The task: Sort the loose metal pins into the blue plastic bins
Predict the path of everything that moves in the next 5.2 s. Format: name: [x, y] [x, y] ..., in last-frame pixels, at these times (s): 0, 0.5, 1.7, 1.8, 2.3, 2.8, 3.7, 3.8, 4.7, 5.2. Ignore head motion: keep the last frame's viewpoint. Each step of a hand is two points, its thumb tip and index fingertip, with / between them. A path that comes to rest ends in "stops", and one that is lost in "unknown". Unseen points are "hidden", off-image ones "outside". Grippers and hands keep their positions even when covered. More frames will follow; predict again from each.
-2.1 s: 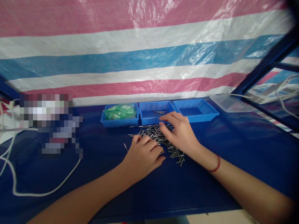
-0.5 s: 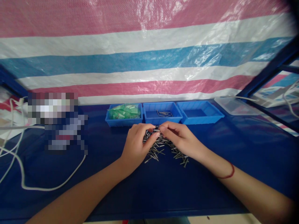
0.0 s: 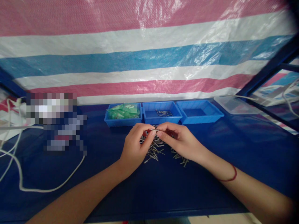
thin metal pin: hidden hidden hidden hidden [155, 131] [156, 134] [168, 113] hidden hidden hidden
left hand: [153, 133]/[154, 130] [156, 136]/[159, 131] [149, 136]/[148, 138] [149, 135]/[149, 137] [154, 135]/[156, 134] [153, 137]/[152, 138] [161, 151]/[160, 149] [163, 155]/[159, 152] [153, 134]/[154, 136] [156, 138]/[158, 134]
right hand: [158, 133]/[157, 137] [163, 130]/[166, 135] [160, 133]/[159, 136] [159, 134]/[158, 136] [159, 133]/[159, 135] [160, 136]/[161, 139] [173, 116]/[171, 112] [170, 120]/[167, 117] [159, 132]/[158, 135] [161, 131]/[160, 135]

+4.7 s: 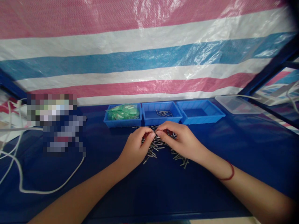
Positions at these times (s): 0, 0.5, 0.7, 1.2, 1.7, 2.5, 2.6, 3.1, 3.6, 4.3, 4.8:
pile of metal pins: [159, 144] [159, 144] [159, 144] [159, 144] [159, 144] [157, 139] [157, 138] [158, 136] [158, 147] stops
thin metal pin: [155, 132] [157, 132] [156, 133] [156, 135] [160, 119] hidden hidden hidden hidden hidden hidden
thin metal pin: hidden hidden hidden hidden hidden hidden hidden hidden [155, 131] [155, 131] [166, 112]
left hand: [153, 135]/[153, 137] [156, 140]/[158, 135] [155, 138]/[158, 138] [156, 139]/[155, 139] [152, 136]/[153, 129] [182, 177]/[185, 164] [178, 170]/[179, 160] [165, 154]/[165, 154] [155, 135]/[152, 129] [151, 135]/[151, 134] [154, 136]/[156, 132]
right hand: [159, 133]/[157, 136] [161, 132]/[160, 136] [160, 133]/[160, 137] [160, 137]/[161, 141] [165, 124]/[163, 124] [166, 121]/[166, 124] [167, 121]/[166, 125] [164, 125]/[165, 131] [159, 136]/[155, 133] [160, 134]/[157, 135] [170, 117]/[168, 118]

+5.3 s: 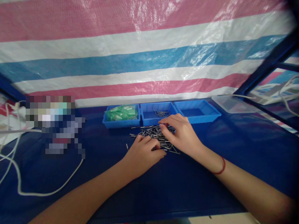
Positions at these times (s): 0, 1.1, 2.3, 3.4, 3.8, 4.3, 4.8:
left hand: [162, 155]/[162, 155] [151, 135]/[148, 132] [152, 136]/[153, 134] [154, 151]/[152, 149] [149, 143]/[148, 143] [153, 140]/[152, 140] [151, 139]/[153, 138]
right hand: [162, 126]/[160, 127] [153, 137]/[152, 136] [155, 135]/[157, 138] [156, 137]/[153, 139] [154, 141]/[150, 140] [154, 141]/[151, 143] [155, 139]/[152, 140]

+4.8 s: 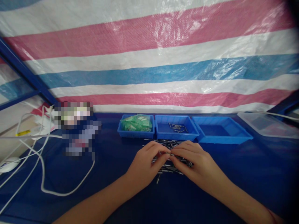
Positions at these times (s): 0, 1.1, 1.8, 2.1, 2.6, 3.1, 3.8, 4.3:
pile of metal pins: [169, 162] [169, 162] [172, 154] [169, 153] [169, 170] stops
thin metal pin: hidden hidden hidden hidden [171, 157] [169, 153] [173, 152] [189, 127]
left hand: [168, 156]/[170, 155] [174, 169]/[178, 166] [191, 185]/[196, 183] [190, 185]/[186, 184] [171, 158]/[170, 158] [170, 155]/[167, 151] [169, 154]/[170, 153] [175, 168]/[178, 163]
right hand: [172, 157]/[169, 158] [189, 135]/[191, 131] [187, 143]/[184, 140] [183, 146]/[180, 145] [174, 159]/[172, 165] [171, 160]/[168, 167] [177, 156]/[180, 156] [189, 132]/[193, 130]

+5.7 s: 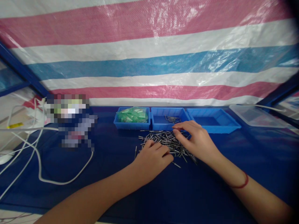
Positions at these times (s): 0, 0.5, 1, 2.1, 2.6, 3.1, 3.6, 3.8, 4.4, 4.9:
thin metal pin: hidden hidden hidden [164, 138] [177, 117] hidden hidden hidden hidden hidden
left hand: [169, 159]/[169, 160] [168, 159]/[169, 158] [166, 148]/[169, 148] [160, 140]/[163, 139] [160, 142]/[165, 140] [164, 156]/[163, 155] [165, 156]/[163, 153] [164, 154]/[162, 154] [161, 144]/[162, 147] [163, 144]/[164, 143]
right hand: [176, 131]/[174, 131] [174, 133]/[172, 133] [174, 135]/[171, 137] [166, 141]/[165, 143] [179, 122]/[180, 120] [174, 134]/[171, 133] [168, 142]/[166, 146] [168, 143]/[166, 146] [167, 143]/[166, 149] [168, 140]/[165, 144]

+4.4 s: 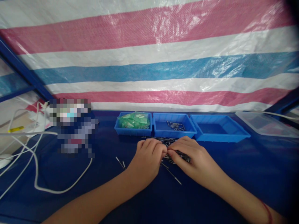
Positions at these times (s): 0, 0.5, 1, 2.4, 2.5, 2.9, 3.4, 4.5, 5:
thin metal pin: hidden hidden hidden hidden hidden [170, 152] [168, 153] [169, 151] [181, 128]
left hand: [163, 153]/[165, 156] [167, 154]/[167, 152] [169, 153]/[169, 154] [164, 163]/[164, 163] [167, 169]/[166, 165] [170, 160]/[167, 159] [168, 156]/[170, 155] [167, 153]/[168, 154] [171, 165]/[170, 159]
right hand: [171, 152]/[170, 158] [171, 150]/[168, 154] [170, 152]/[169, 152] [184, 136]/[182, 137] [181, 140]/[179, 142] [174, 151]/[174, 160] [170, 155]/[172, 162] [172, 154]/[173, 159] [184, 132]/[186, 132]

